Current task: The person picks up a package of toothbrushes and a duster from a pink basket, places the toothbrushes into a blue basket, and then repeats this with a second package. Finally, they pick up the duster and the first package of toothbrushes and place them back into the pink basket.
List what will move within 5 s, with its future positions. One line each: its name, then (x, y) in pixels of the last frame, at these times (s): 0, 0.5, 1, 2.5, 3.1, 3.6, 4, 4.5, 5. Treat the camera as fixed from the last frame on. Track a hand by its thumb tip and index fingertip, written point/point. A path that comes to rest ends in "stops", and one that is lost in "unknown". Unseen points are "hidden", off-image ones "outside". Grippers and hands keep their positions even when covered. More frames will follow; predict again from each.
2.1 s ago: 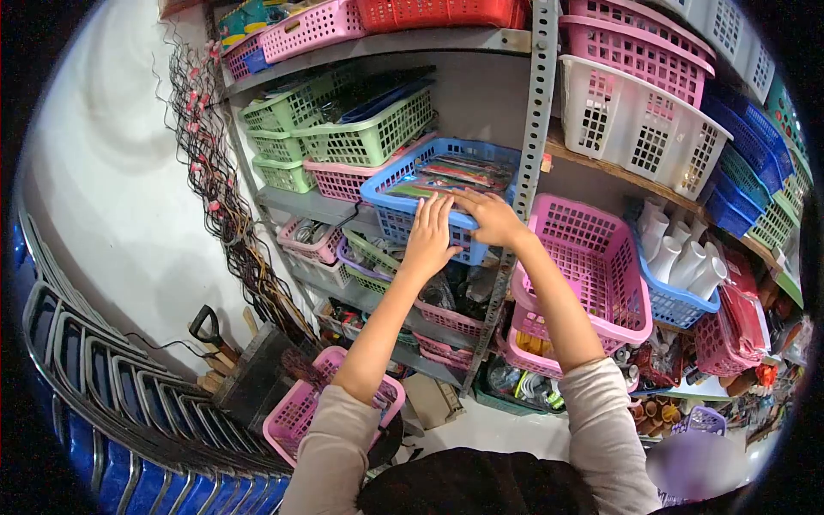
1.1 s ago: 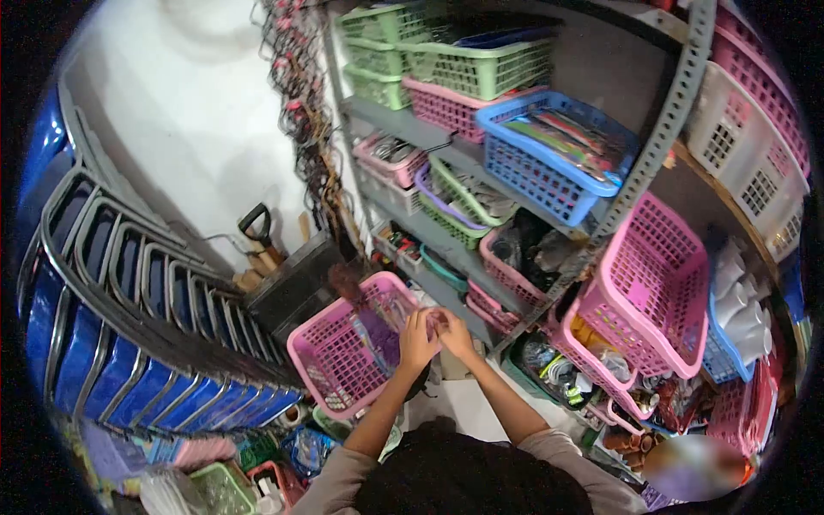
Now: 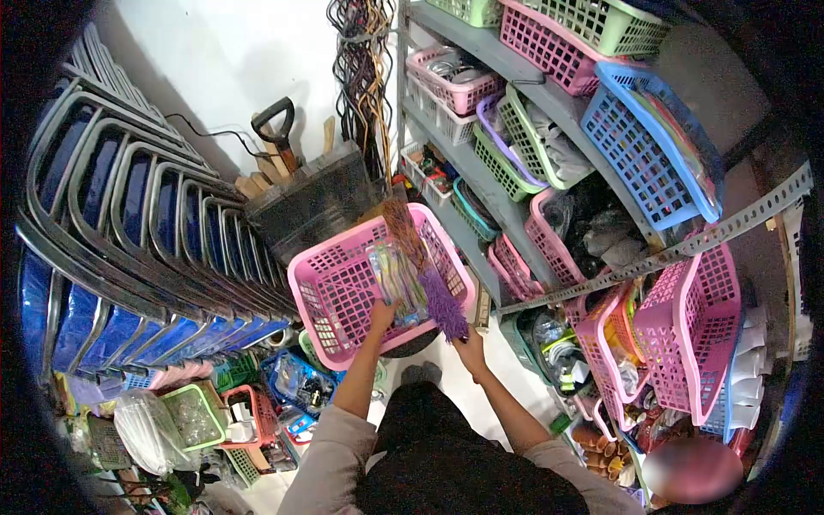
purple and brown feather duster: (425, 270) (424, 276) (405, 379) (418, 319) (459, 236) (484, 210) (422, 345) (408, 310) (427, 274)
toothbrush packages with blue tag: (394, 281) (380, 282) (360, 264) (373, 277) (399, 282) (393, 279) (371, 298) (362, 274) (367, 280)
left hand: (399, 298)/(383, 300) (379, 302)/(376, 294) (352, 318)/(367, 312) (338, 300)/(367, 290) (362, 295)/(388, 286) (374, 312)/(393, 294) (345, 309)/(368, 294) (332, 281)/(356, 267) (332, 275)/(357, 264)
right hand: (452, 336)/(457, 326) (451, 338)/(454, 340) (497, 352)/(499, 337) (521, 318)/(525, 302) (524, 310)/(530, 305) (532, 300)/(540, 300) (517, 325)/(523, 312) (510, 325)/(513, 316) (519, 324)/(524, 316)

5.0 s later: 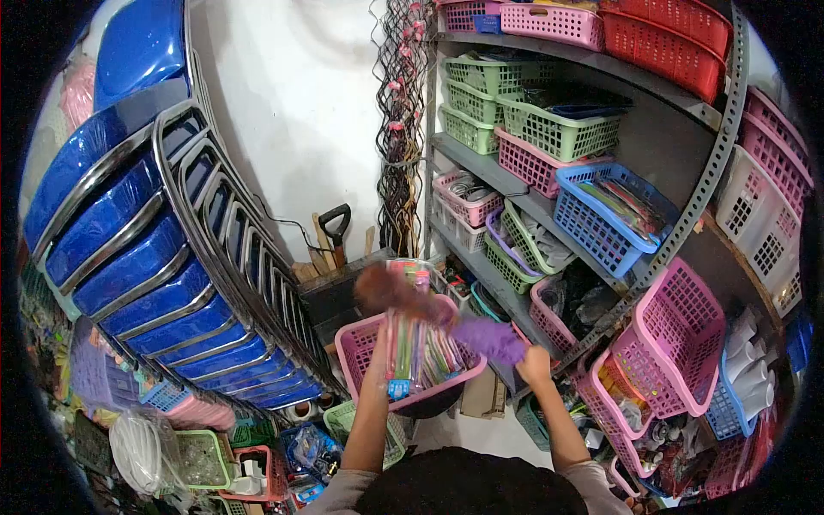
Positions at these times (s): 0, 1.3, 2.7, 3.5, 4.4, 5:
blue plastic basket: (614, 215) (614, 215) (614, 215) (614, 215) (607, 217) (578, 229)
purple and brown feather duster: (448, 319) (410, 363) (433, 300) stops
toothbrush packages with blue tag: (406, 330) (390, 340) (417, 341) (575, 307) (638, 331) (642, 251)
left hand: (383, 320)/(401, 316) (380, 336)/(396, 330) (404, 335)/(417, 328) (562, 337)/(573, 324) (625, 257)/(620, 231) (574, 285)/(570, 261)
right hand: (517, 361)/(521, 356) (485, 382)/(489, 378) (435, 336)/(448, 320) (580, 326)/(584, 307) (644, 345)/(647, 325) (648, 287)/(661, 257)

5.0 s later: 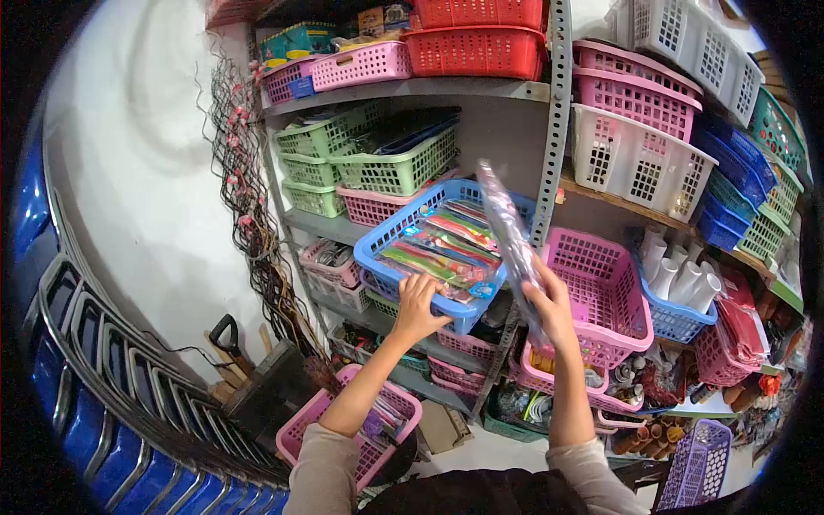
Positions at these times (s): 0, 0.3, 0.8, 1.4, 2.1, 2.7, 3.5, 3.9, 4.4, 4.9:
blue plastic basket: (444, 252) (441, 257) (441, 257) (446, 245) (468, 225) stops
purple and brown feather duster: (328, 381) (328, 381) (328, 381) (328, 381) (328, 381) (328, 381) (334, 380) (360, 377) (365, 386) (376, 395)
toothbrush packages with blue tag: (512, 245) (431, 236) (426, 258) (473, 216) stops
pink toothbrush packages: (382, 421) (382, 421) (382, 421) (382, 421) (382, 421) (382, 421) (382, 421) (358, 416) (352, 415) (334, 406)
left hand: (455, 313)/(440, 294) (447, 328)/(435, 311) (446, 331)/(434, 313) (455, 305)/(448, 282) (442, 283)/(442, 249) (388, 392)/(379, 379) (370, 448)/(359, 442) (377, 440)/(372, 444) (374, 434)/(370, 437) (357, 428)/(340, 419)
right hand: (523, 286)/(527, 251) (453, 257)/(447, 234) (437, 278)/(440, 254) (438, 314)/(440, 280) (487, 248)/(490, 229) (397, 397)/(394, 385) (391, 427)/(387, 406) (422, 429)/(419, 409) (429, 431)/(425, 415) (431, 435)/(435, 424)

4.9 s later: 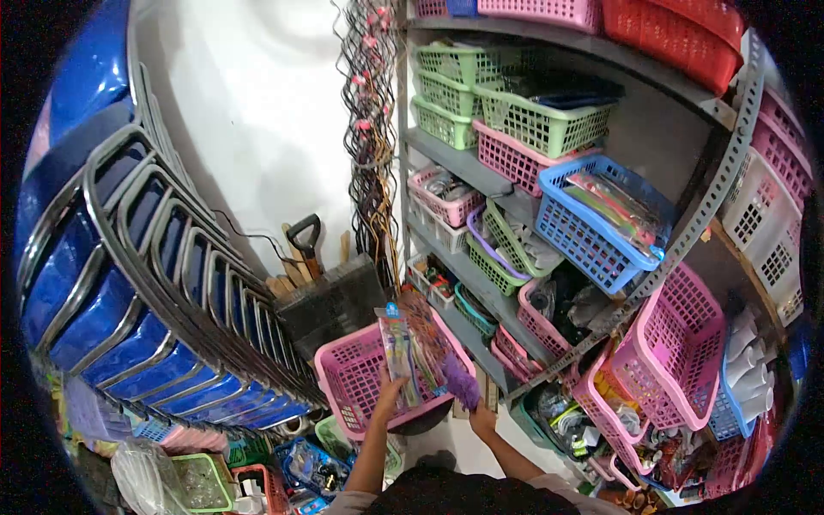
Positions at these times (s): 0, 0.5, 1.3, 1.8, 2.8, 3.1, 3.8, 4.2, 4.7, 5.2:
purple and brown feather duster: (443, 354) (477, 333) (453, 396) (457, 409) (495, 273) (453, 400) (449, 363) (442, 381) (420, 384) (380, 392)
pink toothbrush packages: (398, 354) (409, 318) (398, 289) (403, 288) (408, 325) (381, 307) (385, 311) (387, 303) (384, 302) (360, 337)
left hand: (406, 377)/(392, 361) (394, 350)/(400, 332) (376, 318)/(416, 308) (376, 330)/(417, 316) (376, 337)/(424, 314) (364, 324)/(392, 314) (358, 332)/(374, 312) (350, 321)/(367, 312) (350, 322)/(372, 315) (336, 347)/(354, 338)
right hand: (470, 408)/(478, 398) (497, 376)/(505, 371) (564, 350)/(563, 330) (568, 344)/(576, 332) (571, 332)/(574, 317) (566, 353)/(566, 336) (567, 351)/(569, 334) (563, 352)/(565, 333) (538, 361)/(539, 345) (479, 376)/(477, 366)

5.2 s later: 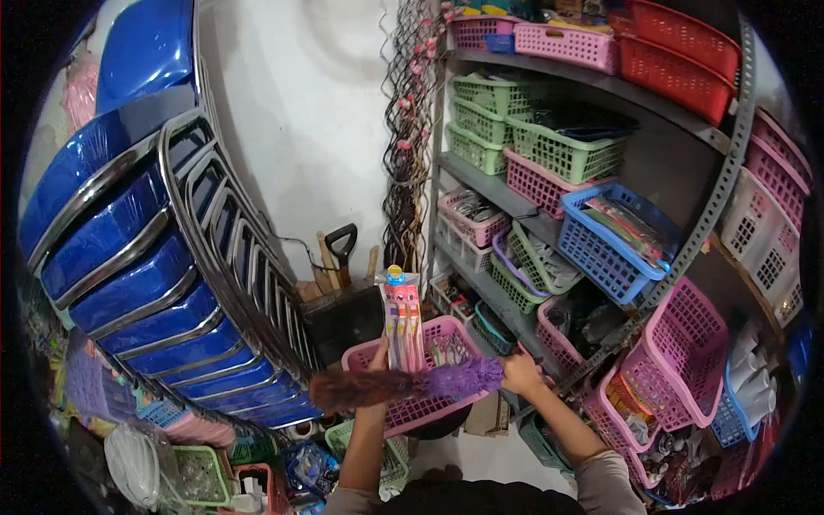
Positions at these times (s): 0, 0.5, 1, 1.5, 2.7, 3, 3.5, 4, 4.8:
blue plastic basket: (618, 241) (618, 241) (618, 241) (618, 241) (612, 234) (604, 240) (584, 252) (584, 253) (611, 232)
purple and brown feather duster: (415, 384) (408, 340) (413, 364) (427, 339) stops
pink toothbrush packages: (403, 330) (391, 387) (394, 382) (478, 335) (638, 352) (633, 347) (645, 253) (611, 237) (639, 222)
left hand: (382, 335)/(398, 330) (376, 392)/(384, 386) (377, 389)/(387, 384) (469, 344)/(472, 329) (640, 285)/(646, 262) (630, 296)/(621, 268) (582, 320)/(580, 300) (572, 325)/(574, 303) (623, 272)/(627, 250)
right hand: (503, 377)/(502, 368) (434, 394)/(440, 394) (429, 401)/(438, 388) (490, 354)/(504, 322) (634, 376)/(653, 354) (630, 375)/(650, 351) (651, 301)/(670, 270) (609, 253)/(618, 227) (607, 272)/(625, 245)

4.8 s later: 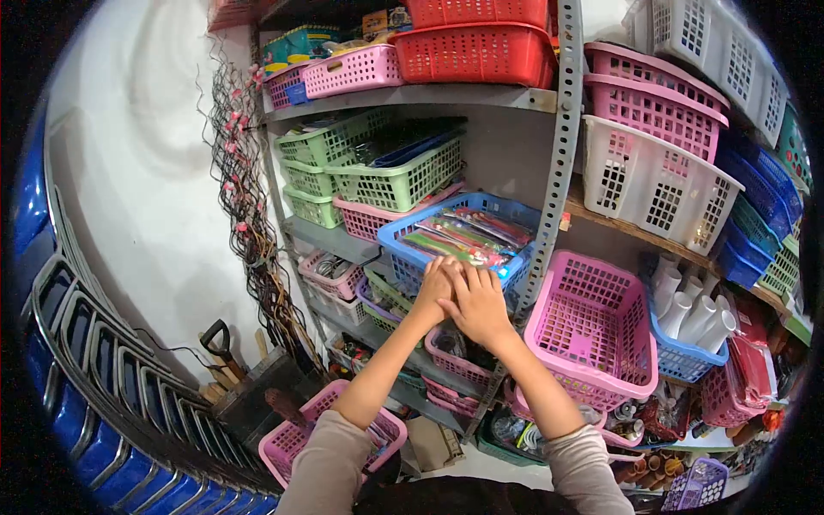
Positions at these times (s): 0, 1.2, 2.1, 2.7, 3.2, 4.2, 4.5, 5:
purple and brown feather duster: (296, 416) (292, 420) (365, 419) (390, 434) (385, 436) (338, 463) (321, 421) (338, 465)
green and pink toothbrush packages: (379, 438) (379, 438) (367, 436) (359, 431) (312, 424) (284, 405) (285, 420) (284, 410)
left hand: (470, 290)/(467, 265) (342, 441)/(333, 431) (368, 441)/(363, 439) (360, 437)/(353, 436) (314, 441)/(310, 431) (277, 442)/(276, 434) (267, 449)/(272, 438) (261, 456)/(273, 446)
right hand: (442, 302)/(453, 266) (346, 440)/(343, 427) (423, 458)/(435, 442) (446, 470)/(455, 458) (427, 472)/(430, 463) (416, 421)/(422, 417) (417, 413)/(424, 410) (420, 415)/(430, 410)

